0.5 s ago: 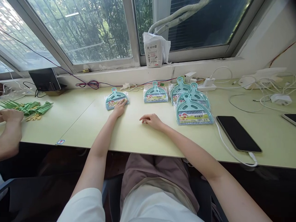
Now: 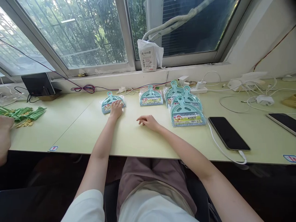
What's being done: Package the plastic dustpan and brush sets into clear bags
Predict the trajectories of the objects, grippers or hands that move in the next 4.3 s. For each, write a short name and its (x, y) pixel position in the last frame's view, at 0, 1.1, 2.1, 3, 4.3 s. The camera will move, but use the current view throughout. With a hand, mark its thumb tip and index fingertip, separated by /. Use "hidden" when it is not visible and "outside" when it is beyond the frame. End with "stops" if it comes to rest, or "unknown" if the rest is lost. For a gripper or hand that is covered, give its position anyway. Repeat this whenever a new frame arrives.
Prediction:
teal plastic dustpan: (151, 97) (142, 103) (141, 107) (143, 111) (132, 107)
teal hand brush: (151, 96) (142, 102) (140, 105) (142, 109) (131, 107)
clear plastic bag: (151, 97) (142, 104) (141, 107) (143, 112) (132, 108)
colorful printed label card: (151, 101) (142, 108) (142, 112) (148, 115) (134, 110)
left hand: (120, 108)/(124, 105) (135, 107)/(132, 106) (136, 107)/(138, 101) (138, 108)/(139, 105) unknown
right hand: (141, 120)/(137, 121) (143, 116)/(140, 110) (136, 125)/(133, 119) (138, 120)/(138, 121) (144, 119)/(139, 117)

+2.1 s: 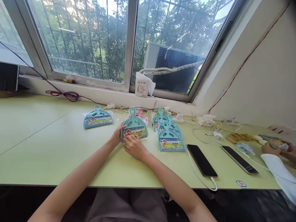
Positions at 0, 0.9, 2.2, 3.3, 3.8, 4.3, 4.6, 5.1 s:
teal plastic dustpan: (134, 128) (135, 132) (124, 126) (134, 130) (133, 128) (127, 138) (132, 132) (138, 126)
teal hand brush: (134, 126) (135, 130) (123, 126) (133, 129) (133, 127) (128, 137) (132, 131) (139, 126)
clear plastic bag: (134, 128) (135, 133) (124, 127) (134, 130) (133, 128) (124, 138) (121, 134) (122, 129)
colorful printed label card: (135, 133) (139, 137) (126, 129) (137, 135) (136, 133) (134, 137) (138, 133) (144, 129)
right hand: (124, 146)/(122, 139) (127, 141)/(126, 142) (133, 140)/(128, 137) (140, 131)/(142, 134) (139, 130)/(140, 130) (136, 133)/(136, 131) (141, 129)/(141, 129) (147, 126)/(148, 126)

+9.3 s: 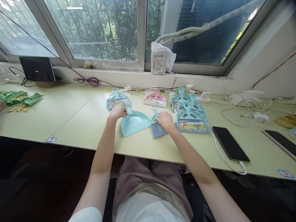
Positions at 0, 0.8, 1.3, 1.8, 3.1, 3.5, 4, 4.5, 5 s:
teal plastic dustpan: (136, 123) (138, 123) (140, 124) (140, 124) (138, 122) (138, 122) (146, 128) (144, 131) (151, 132)
teal hand brush: (158, 126) (161, 123) (162, 122) (162, 122) (159, 123) (160, 118) (154, 122) (150, 129) (152, 126)
left hand: (127, 114)/(125, 116) (130, 114)/(130, 115) (129, 106)/(132, 108) (122, 102)/(125, 104) (134, 112)/(135, 112) (133, 112)/(134, 111) (142, 114)/(139, 118) (139, 114)/(139, 113) (138, 123)/(142, 118)
right hand: (157, 117)/(159, 117) (161, 116)/(162, 110) (167, 109)/(169, 104) (182, 105)/(182, 101) (157, 118)/(158, 117) (158, 110)/(159, 110) (153, 113)/(155, 113) (147, 120)/(149, 120) (149, 118)/(151, 118)

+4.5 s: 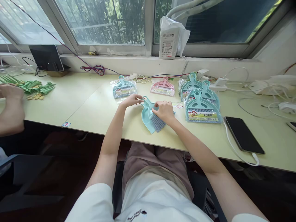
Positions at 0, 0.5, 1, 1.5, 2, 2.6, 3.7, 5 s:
teal plastic dustpan: (149, 119) (156, 121) (155, 115) (156, 114) (155, 114) (156, 111) (157, 109) (144, 90)
teal hand brush: (156, 117) (157, 114) (157, 116) (157, 116) (155, 115) (156, 113) (158, 109) (144, 90)
colorful printed label card: (177, 106) (177, 106) (177, 106) (177, 106) (177, 106) (177, 106) (177, 106) (169, 104)
left hand: (144, 102)/(145, 101) (143, 111)/(147, 106) (144, 107)/(146, 101) (144, 104)/(145, 104) (141, 104)/(142, 105) (139, 104)/(142, 106) (140, 112)/(144, 108) (140, 89)/(138, 86)
right hand: (153, 108)/(155, 108) (155, 106)/(157, 107) (153, 111)/(155, 110) (152, 110)/(153, 109) (150, 110)/(151, 108) (150, 110)/(150, 110) (152, 111)/(151, 109) (170, 105)/(167, 102)

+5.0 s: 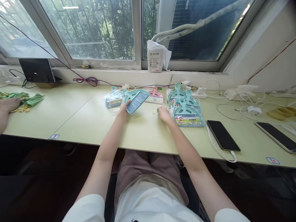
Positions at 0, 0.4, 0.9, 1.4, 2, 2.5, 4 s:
teal plastic dustpan: (136, 99) (138, 102) (140, 103) (142, 103) (144, 105) hidden (142, 105)
teal hand brush: (136, 100) (138, 102) (140, 103) (142, 103) (144, 104) hidden (142, 104)
colorful printed label card: (158, 112) (154, 119) (159, 130) (146, 114) (146, 110) hidden (146, 108)
left hand: (132, 99)/(130, 96) (134, 100)/(132, 98) (137, 104)/(134, 100) (139, 104)/(134, 98) (143, 109)/(139, 100) unknown
right hand: (160, 113)/(157, 110) (154, 121)/(153, 117) (152, 122)/(152, 122) (152, 106)/(153, 105) (155, 106)/(155, 105) (208, 107)/(216, 99) (212, 130)/(226, 127)

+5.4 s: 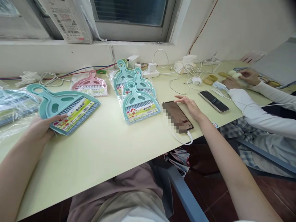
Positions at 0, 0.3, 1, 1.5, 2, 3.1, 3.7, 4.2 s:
left hand: (69, 117)/(56, 102) (69, 117)/(57, 103) (69, 117)/(60, 107) stops
right hand: (184, 97)/(175, 103) (181, 101)/(175, 101) (189, 113)/(187, 126) (189, 113)/(180, 115) (190, 112)/(182, 114) (189, 112)/(183, 110) stops

